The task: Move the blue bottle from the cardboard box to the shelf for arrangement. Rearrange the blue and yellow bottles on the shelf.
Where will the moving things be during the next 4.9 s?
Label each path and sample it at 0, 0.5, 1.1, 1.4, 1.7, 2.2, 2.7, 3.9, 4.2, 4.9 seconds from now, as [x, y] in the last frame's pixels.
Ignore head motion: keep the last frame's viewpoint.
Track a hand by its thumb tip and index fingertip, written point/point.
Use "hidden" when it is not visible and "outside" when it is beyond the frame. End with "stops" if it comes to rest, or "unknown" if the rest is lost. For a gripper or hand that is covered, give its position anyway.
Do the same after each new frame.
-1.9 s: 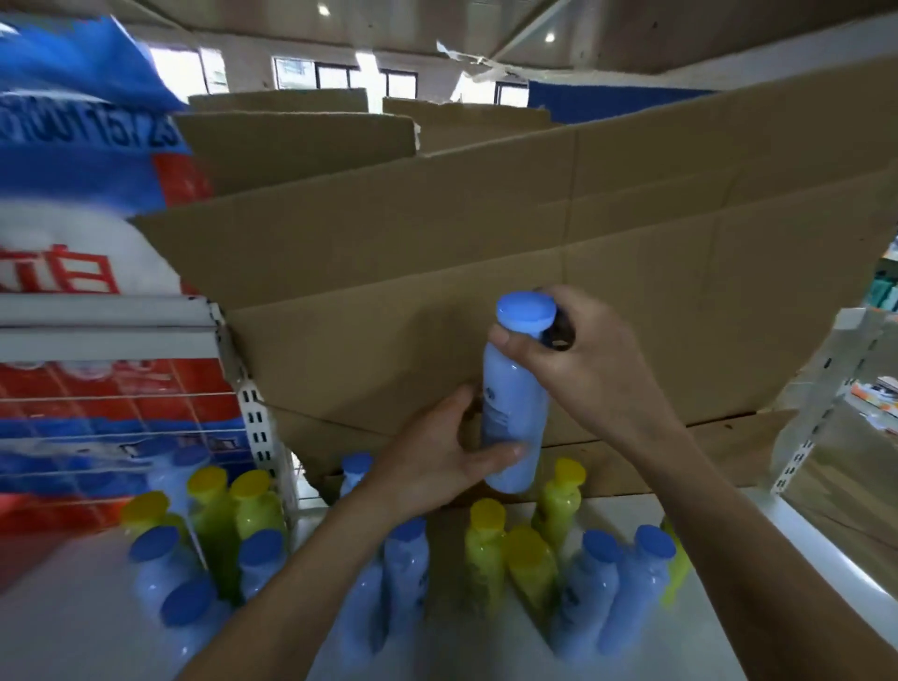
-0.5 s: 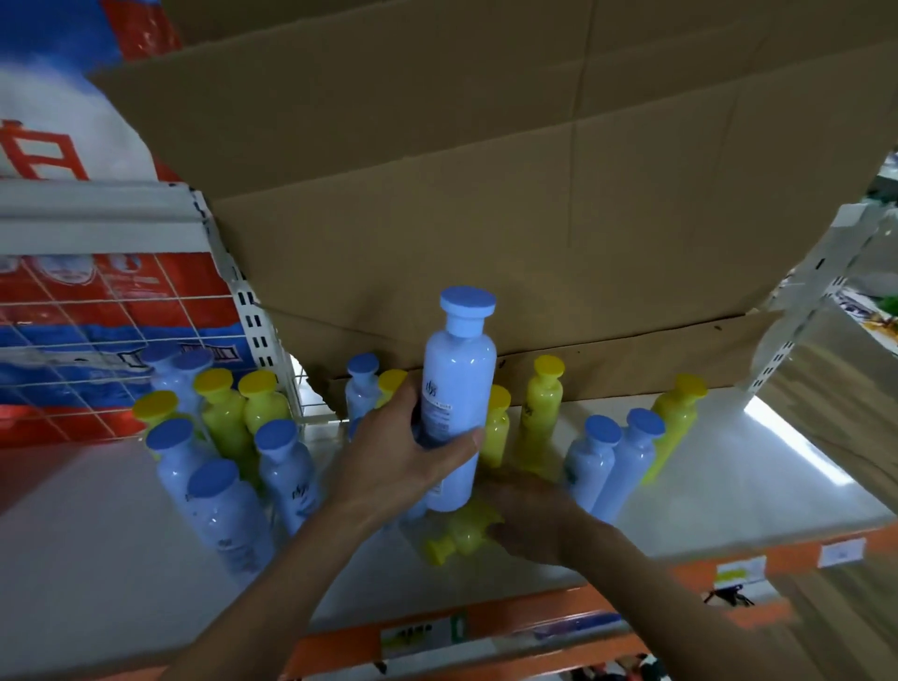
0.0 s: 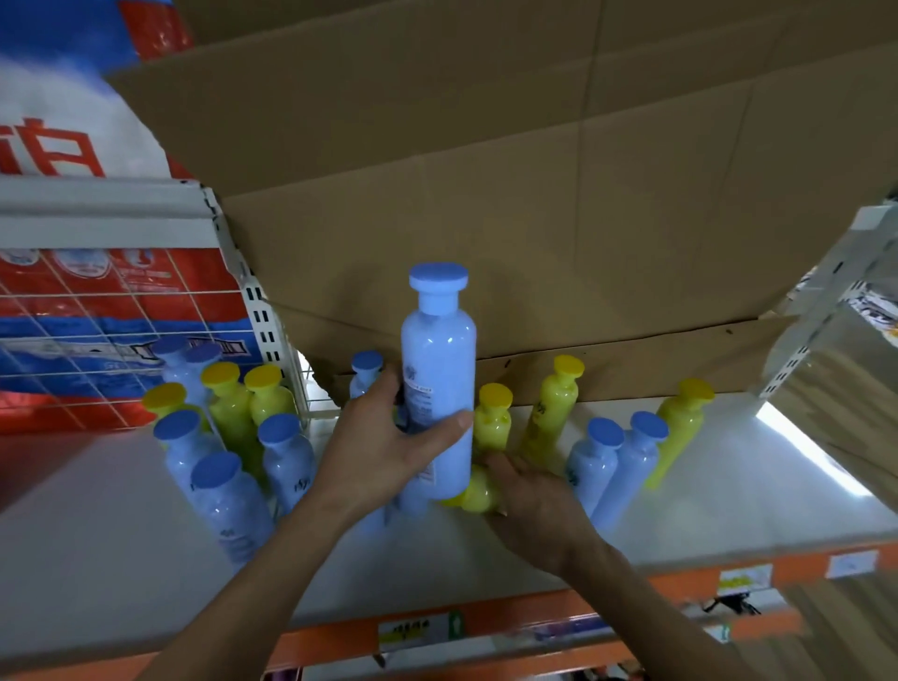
large blue bottle: [438, 382] [422, 398] [231, 486] outside outside outside outside outside outside hidden
small blue bottle: [187, 452] [187, 452] [187, 452] [187, 452] [187, 452] [187, 452] [187, 452] [187, 452] [187, 452] [184, 484]
yellow bottle: [477, 491] [493, 481] [505, 477] stops
left hand: [466, 417]/[434, 387] [450, 436]/[419, 393] [254, 550]/[249, 465] outside outside outside outside outside outside [166, 465]/[189, 413]
right hand: [488, 513]/[479, 471] [479, 499]/[509, 458] [390, 551]/[410, 507] [104, 616]/[135, 552] outside outside outside outside outside [182, 471]/[222, 441]

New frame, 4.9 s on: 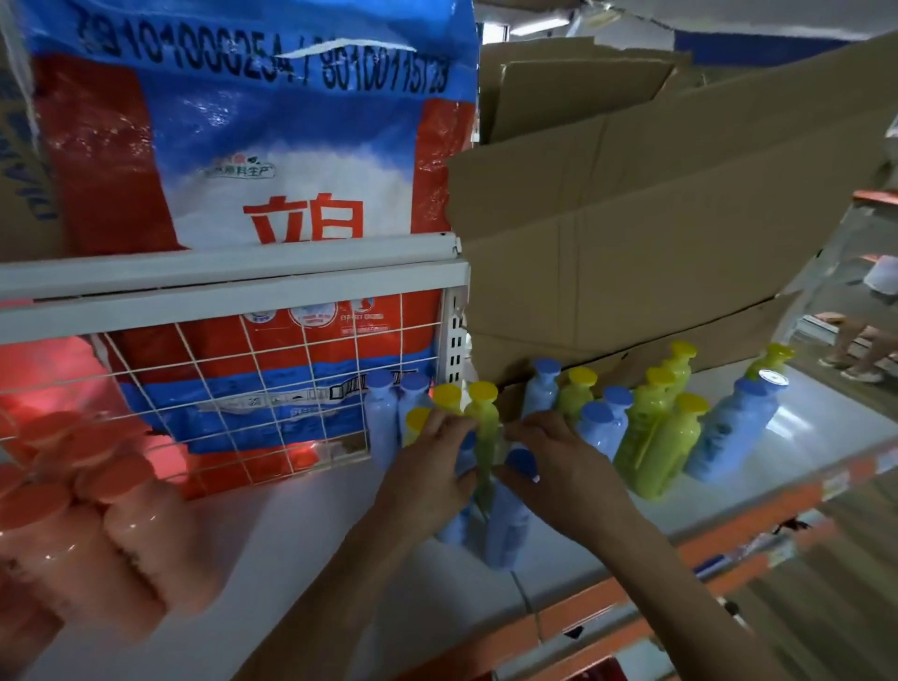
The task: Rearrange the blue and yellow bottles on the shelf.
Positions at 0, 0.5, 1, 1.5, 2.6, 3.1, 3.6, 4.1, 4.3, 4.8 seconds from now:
small blue bottle: [457, 491] [441, 499] [322, 490] [329, 476] [323, 463] stops
small blue bottle: [511, 510] [492, 515] [363, 509] [362, 502] [356, 488] stops
small blue bottle: [595, 428] [595, 428] [595, 428] [595, 428] [595, 428] [595, 428] [595, 428] [595, 428] [595, 428] [581, 465]
yellow bottle: [420, 425] [420, 425] [420, 425] [420, 425] [420, 425] [420, 425] [420, 425] [420, 425] [504, 432] [565, 438]
yellow bottle: [446, 402] [446, 402] [446, 402] [446, 402] [451, 405] [487, 393] [481, 383] stops
yellow bottle: [481, 424] [481, 424] [481, 424] [481, 424] [475, 440] [507, 414] [510, 406] [518, 386] stops
left hand: [481, 468]/[483, 422] [447, 467]/[448, 438] [325, 464]/[323, 442] [331, 467]/[323, 413] [462, 411]/[451, 375] [477, 390]/[481, 370] [492, 380]/[486, 353] [519, 414]/[512, 372] [512, 414]/[506, 370] [553, 439]/[541, 419]
right hand: [502, 469]/[510, 441] [481, 487]/[478, 458] [353, 476]/[346, 450] [352, 486]/[347, 431] [474, 403]/[458, 378] [519, 382]/[496, 368] [514, 391]/[498, 358] [555, 398]/[537, 376] [590, 414]/[574, 394] [588, 451]/[572, 432]

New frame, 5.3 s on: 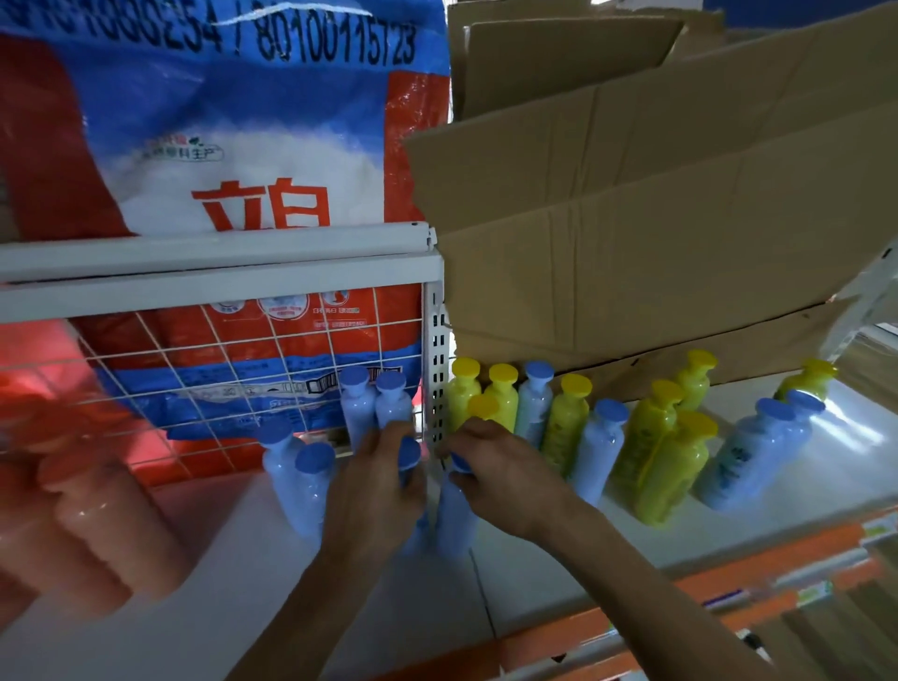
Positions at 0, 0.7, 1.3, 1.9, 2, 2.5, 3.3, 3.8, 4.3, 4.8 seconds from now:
small blue bottle: [410, 491] [404, 474] [399, 459] stops
small blue bottle: [456, 508] [438, 503] [462, 473] stops
small blue bottle: [598, 451] [598, 451] [598, 451] [606, 468] [602, 475] [529, 521] [465, 540] [473, 532] [480, 525] [487, 518]
small blue bottle: [533, 404] [533, 404] [533, 419] [543, 402] [539, 419] [462, 531] [421, 522] [402, 516] stops
small blue bottle: [745, 454] [745, 454] [745, 454] [745, 454] [745, 454] [745, 454] [745, 454] [745, 454] [755, 454] [747, 480]
small blue bottle: [793, 427] [793, 427] [793, 427] [793, 427] [793, 427] [793, 427] [793, 427] [793, 427] [802, 452] [772, 456]
left hand: [413, 466]/[416, 441] [465, 431]/[467, 395] [542, 386]/[553, 356] [564, 371]/[549, 349] [563, 383]/[547, 359] [488, 498]/[467, 484] [432, 487]/[422, 466] [577, 430]/[569, 414] [807, 432]/[793, 397] [811, 427]/[801, 401]
right hand: [454, 470]/[439, 446] [455, 468]/[460, 428] [603, 443]/[591, 404] [609, 442]/[589, 422] [604, 445]/[583, 426] [520, 492]/[500, 464] [454, 517]/[443, 475] [555, 497]/[548, 455] [832, 427]/[817, 400] [800, 435]/[783, 390]

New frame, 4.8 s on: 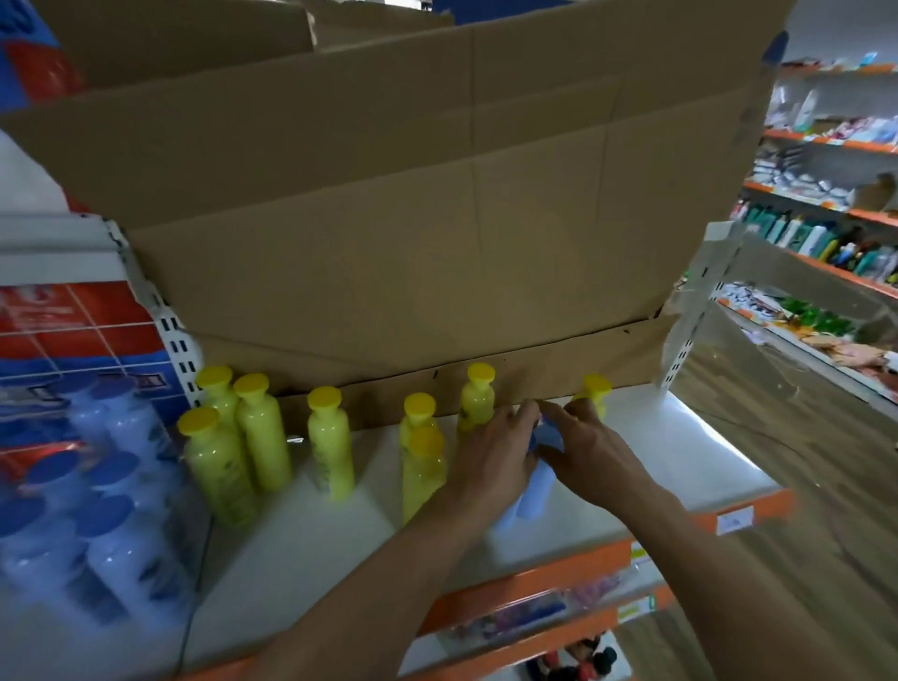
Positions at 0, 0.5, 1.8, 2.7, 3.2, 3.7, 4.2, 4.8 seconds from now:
small blue bottle: [511, 498] [438, 517] outside outside stops
small blue bottle: [539, 473] [514, 503] [29, 635] [44, 594] stops
yellow bottle: [417, 420] [417, 420] [417, 420] [417, 420] [417, 420] [458, 428] [503, 438] [554, 407]
yellow bottle: [593, 395] [593, 395] [593, 395] [593, 395] [593, 395] [593, 395] [575, 427] [577, 418]
left hand: [536, 446]/[531, 419] [446, 475]/[449, 448] outside [273, 482]/[289, 442] [395, 442]/[384, 406] [454, 412]/[438, 390] [511, 402]/[516, 394] [563, 383]/[565, 359]
right hand: [544, 453]/[536, 406] [509, 468]/[497, 442] outside [302, 504]/[302, 473] [432, 416]/[424, 398] [539, 391]/[538, 361] [575, 389]/[575, 381] [575, 387]/[563, 358]

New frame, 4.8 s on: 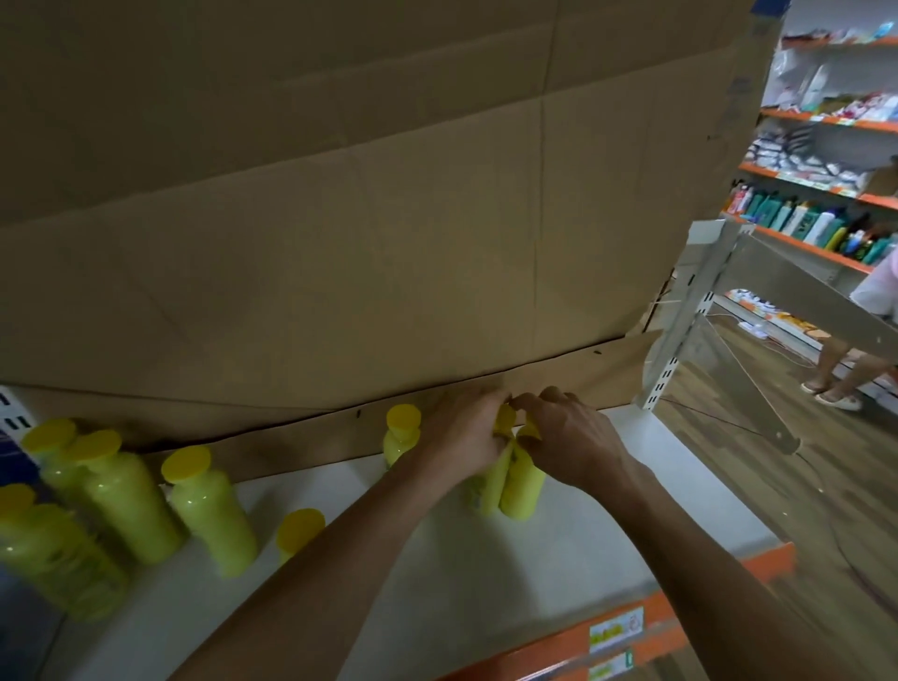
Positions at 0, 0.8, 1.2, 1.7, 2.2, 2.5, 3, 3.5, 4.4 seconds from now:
yellow bottle: [299, 538] [334, 576] [435, 529] [430, 514] [378, 521] stops
yellow bottle: [492, 463] [476, 452] stops
yellow bottle: [401, 435] [407, 466] [454, 417] [442, 418] [425, 433] stops
yellow bottle: [210, 510] [210, 510] [210, 510] [210, 510] [210, 510] [209, 520] [345, 494] [406, 465] [410, 431]
yellow bottle: [56, 553] [56, 553] [56, 553] [56, 553] [56, 553] [73, 566] [278, 531] [364, 496] [361, 484]
yellow bottle: [60, 461] [60, 461] [60, 461] [60, 461] [60, 461] [60, 461] [60, 461] [60, 461] [84, 495]
left hand: [505, 431]/[511, 398] [371, 510]/[367, 499] [471, 473]/[467, 466] [445, 491]/[450, 429] [48, 483]/[33, 458] [50, 536]/[54, 514] [285, 489]/[287, 471] [383, 460]/[385, 422] [49, 469]/[76, 414]
right hand: [522, 434]/[511, 395] [414, 433]/[398, 404] [453, 417]/[439, 393] [435, 405]/[419, 376] [185, 502]/[174, 435] [169, 501]/[182, 460] [323, 452]/[323, 426] [388, 429]/[385, 405] [89, 487]/[76, 432]

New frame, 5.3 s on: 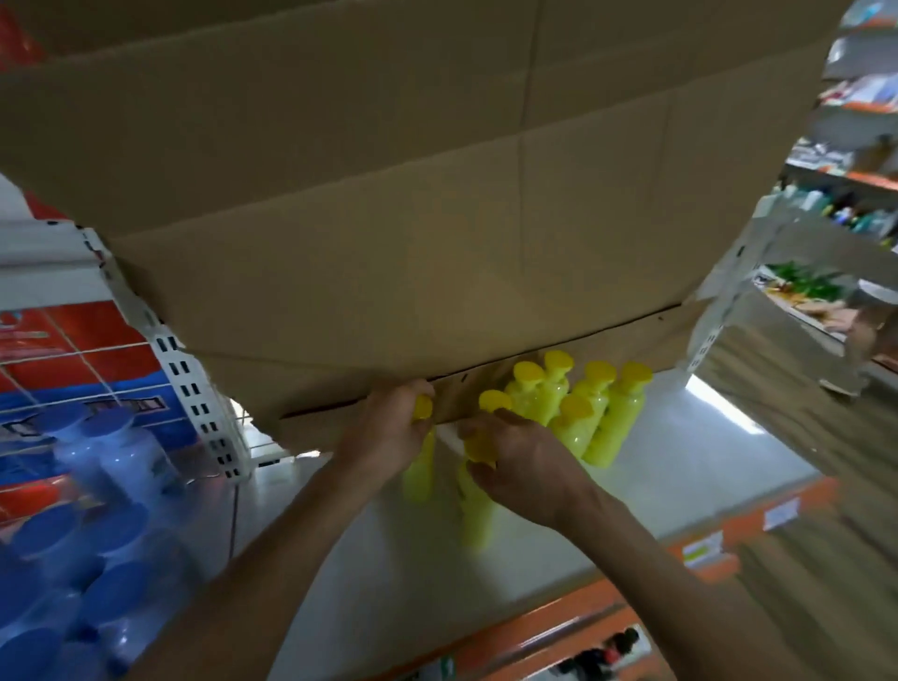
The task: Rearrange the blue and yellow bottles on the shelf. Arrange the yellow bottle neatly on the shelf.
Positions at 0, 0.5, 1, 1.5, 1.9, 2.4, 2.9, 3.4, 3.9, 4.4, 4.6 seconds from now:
yellow bottle: [420, 452] [456, 429] stops
yellow bottle: [477, 496] [518, 474] [524, 470] [527, 460] stops
left hand: [427, 413]/[434, 386] [471, 396]/[482, 371] [469, 410]/[459, 350] [386, 489]/[384, 443] [217, 558]/[231, 516] [77, 626]/[100, 576] [78, 617]/[104, 557] [372, 557]/[366, 477] [618, 498]/[610, 454] [649, 492]/[621, 427] [637, 487]/[602, 424]
right hand: [473, 460]/[461, 421] [519, 439]/[511, 398] [520, 433]/[520, 391] [407, 493]/[399, 459] [262, 571]/[240, 533] [215, 566]/[192, 526] [206, 588]/[198, 530] [431, 537]/[429, 483] [623, 495]/[613, 466] [623, 450]/[636, 411] [606, 432]/[625, 410]

